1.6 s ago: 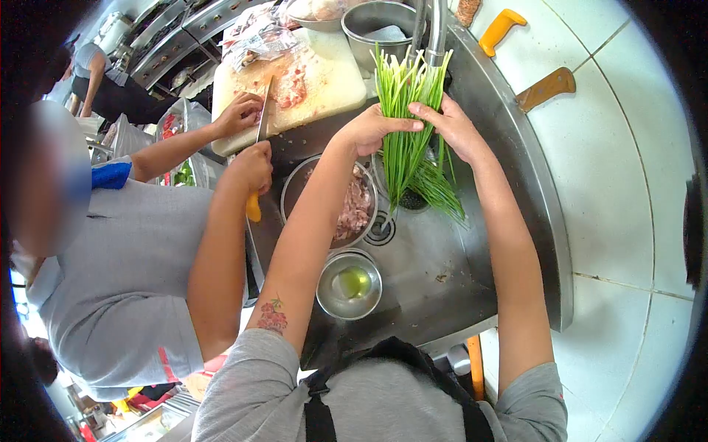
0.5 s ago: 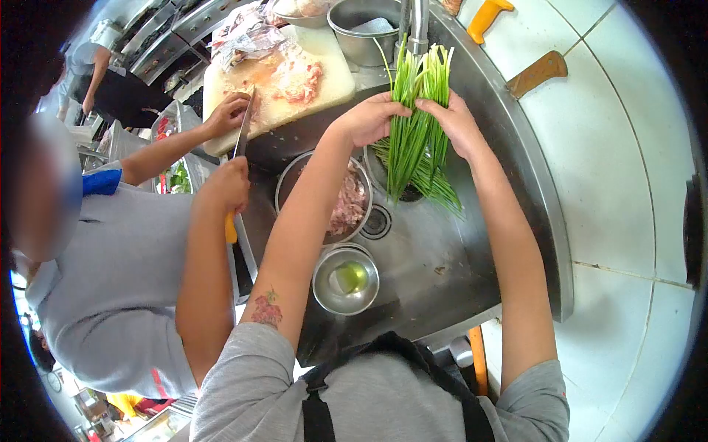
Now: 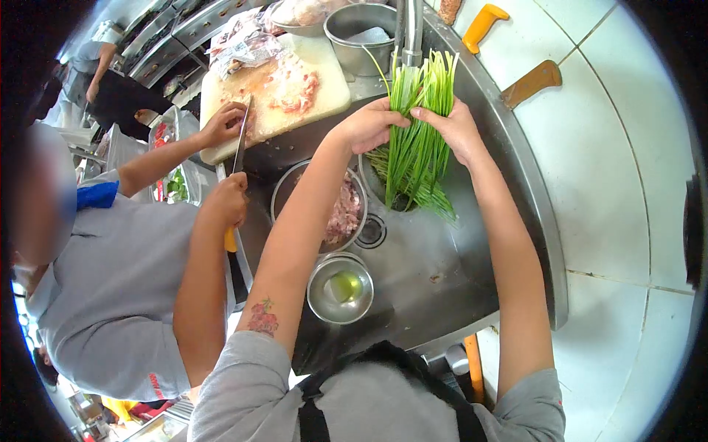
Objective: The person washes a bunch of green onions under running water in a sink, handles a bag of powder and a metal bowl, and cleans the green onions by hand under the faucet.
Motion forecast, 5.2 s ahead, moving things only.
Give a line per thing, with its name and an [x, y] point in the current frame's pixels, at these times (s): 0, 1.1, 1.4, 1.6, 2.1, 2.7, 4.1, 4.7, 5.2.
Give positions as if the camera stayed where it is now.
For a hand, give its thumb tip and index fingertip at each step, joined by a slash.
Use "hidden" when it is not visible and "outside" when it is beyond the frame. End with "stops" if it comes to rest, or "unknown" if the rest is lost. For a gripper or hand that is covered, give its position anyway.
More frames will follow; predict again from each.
bunch of green onions: [418, 125] [415, 126] [419, 133] [420, 130] [415, 128] [408, 138] [410, 139] [409, 159] [412, 143]
left hand: [409, 121]/[420, 105] [406, 113]/[413, 104] [413, 128]/[424, 105] [405, 132]/[422, 107] [419, 129]/[424, 119] [425, 155]/[419, 122] [418, 168]/[401, 143] [415, 130]/[409, 121] [416, 115]/[414, 103]
right hand: [416, 111]/[420, 95] [416, 114]/[417, 105] [410, 115]/[409, 110] [415, 109]/[413, 106] [407, 112]/[402, 106] [398, 116]/[394, 102] [400, 138]/[398, 134] [390, 164]/[387, 159] [392, 154]/[392, 146]

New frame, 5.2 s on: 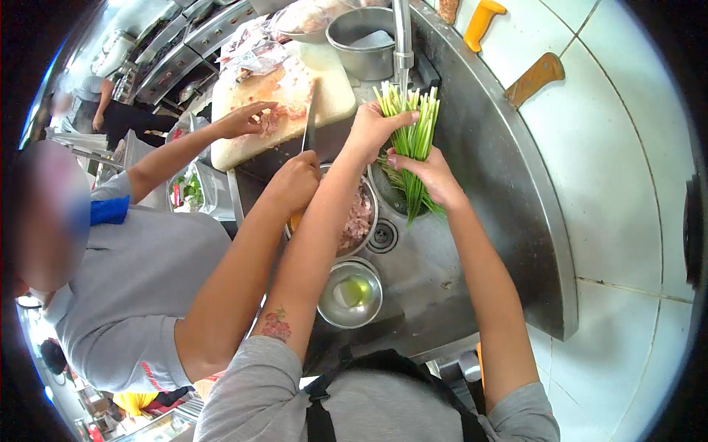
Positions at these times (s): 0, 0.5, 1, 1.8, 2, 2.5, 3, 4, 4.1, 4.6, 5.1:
bunch of green onions: [415, 147] [418, 145] [408, 154] [420, 149] [420, 148] [412, 146] [409, 143] [393, 148] [393, 153] [393, 165] [391, 165]
left hand: [416, 118]/[415, 105] [434, 83]/[433, 85] [387, 136]/[369, 149] [403, 132]/[414, 115] [403, 135]/[418, 115] [398, 136]/[409, 117] [397, 125]/[405, 108] [397, 133]/[391, 120] [401, 135]/[398, 126] [406, 154]/[407, 146] [409, 162]/[405, 142]
right hand: [395, 159]/[395, 150] [398, 156]/[394, 148] [393, 155]/[388, 149] [421, 145]/[415, 139] [417, 144]/[415, 138] [414, 144]/[414, 135] [410, 143]/[408, 131] [396, 145]/[388, 142] [391, 149]/[384, 148] [407, 156]/[421, 154] [409, 138]/[408, 141]

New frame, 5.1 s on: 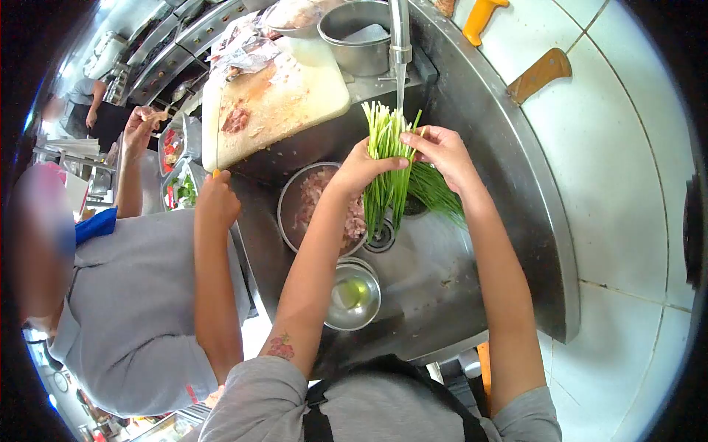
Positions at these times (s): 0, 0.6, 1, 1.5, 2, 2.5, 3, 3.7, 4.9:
bunch of green onions: [388, 166] [382, 182] [382, 172] [381, 171] [386, 168] [387, 165] [376, 154] [387, 155] [408, 157]
left hand: [407, 163]/[402, 141] [397, 175]/[395, 160] [397, 166]/[391, 146] [394, 165]/[391, 147] [402, 164]/[395, 142] [404, 158]/[398, 139] [394, 145]/[390, 126] [405, 149]/[400, 126] [436, 111]/[426, 129]
right hand: [406, 137]/[406, 140] [385, 100]/[381, 98] [398, 143]/[401, 136] [397, 96]/[393, 92] [393, 146]/[406, 138] [404, 144]/[401, 144] [404, 119]/[391, 127] [406, 126]/[397, 122] [385, 178]/[395, 174]

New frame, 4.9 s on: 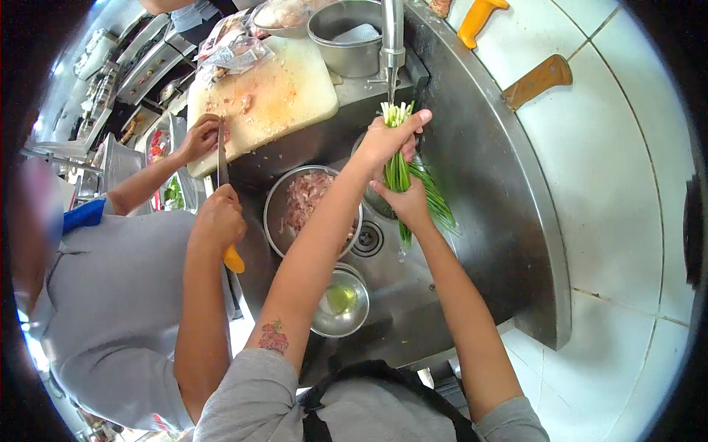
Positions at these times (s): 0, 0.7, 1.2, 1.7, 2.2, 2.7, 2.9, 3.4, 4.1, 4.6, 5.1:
bunch of green onions: [397, 164] [390, 121] [402, 111] [499, 233] [487, 339] outside outside outside [372, 404] outside hidden
left hand: [428, 116]/[416, 134] [415, 60]/[405, 73] [437, 105]/[375, 64] [374, 342]/[385, 317] [331, 354]/[341, 342] [306, 373]/[315, 370] [307, 378]/[315, 376] [314, 379]/[322, 377] [322, 375]/[328, 371] [312, 380]/[318, 375] [309, 360]/[311, 357]
right hand: [373, 184]/[383, 180] [373, 150]/[372, 110] [381, 111]/[383, 104] [473, 172]/[474, 173] [466, 261]/[470, 253] [434, 338]/[442, 321] [443, 389]/[463, 364] outside [358, 410]/[380, 402] [442, 412]/[454, 411] [365, 145]/[366, 137]

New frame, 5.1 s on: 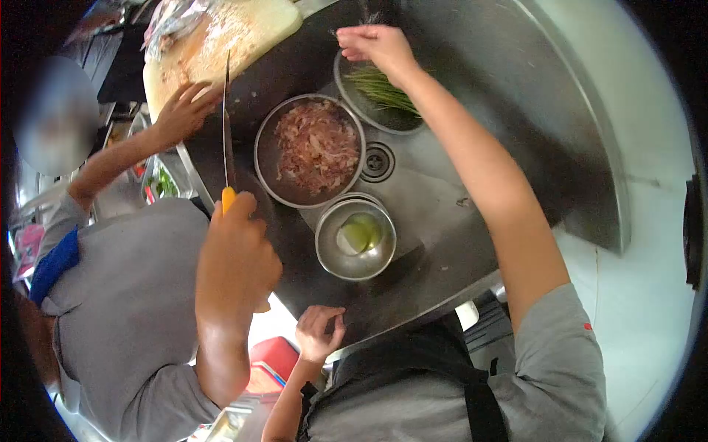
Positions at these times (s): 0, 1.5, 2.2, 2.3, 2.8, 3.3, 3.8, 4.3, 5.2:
bunch of green onions: [385, 91] [400, 86] [401, 67] [401, 67] [407, 63] [394, 68] [380, 39] [351, 7] [377, 18]
left hand: [339, 315]/[339, 311] [379, 241]/[373, 215] [368, 61]/[353, 71] [373, 80]/[359, 91] [371, 61]/[381, 56] [352, 21]/[372, 25] outside outside outside
right hand: [342, 41]/[342, 36] [384, 79]/[396, 60] [382, 56]/[384, 47] [381, 55]/[382, 46] [391, 54]/[388, 47] [375, 65]/[379, 46] [354, 38]/[348, 21] [426, 133]/[421, 121] [370, 27]/[355, 26]

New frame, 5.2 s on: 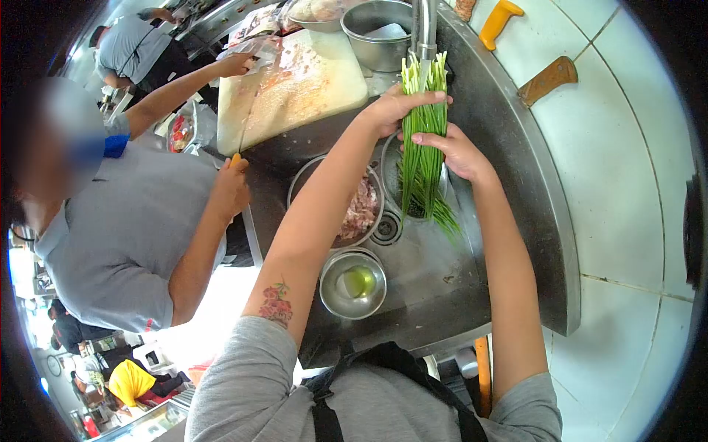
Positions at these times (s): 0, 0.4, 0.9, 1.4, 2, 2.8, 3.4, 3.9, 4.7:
bunch of green onions: [424, 130] [416, 124] [414, 124] [425, 123] [429, 121] [409, 126] [411, 123] [407, 125] [402, 135]
left hand: [441, 100]/[441, 97] [435, 93]/[436, 92] [429, 94]/[429, 90] [439, 93]/[438, 88] [446, 96]/[450, 89] [426, 97]/[430, 91] [427, 95]/[429, 91] [425, 107]/[427, 98] [422, 122]/[421, 116]
right hand: [417, 138]/[407, 130] [420, 126]/[428, 117] [423, 122]/[423, 123] [462, 147]/[461, 137] [432, 148]/[445, 133] [426, 119]/[423, 112] [401, 140]/[414, 116] [391, 152]/[390, 143] [436, 125]/[432, 132]

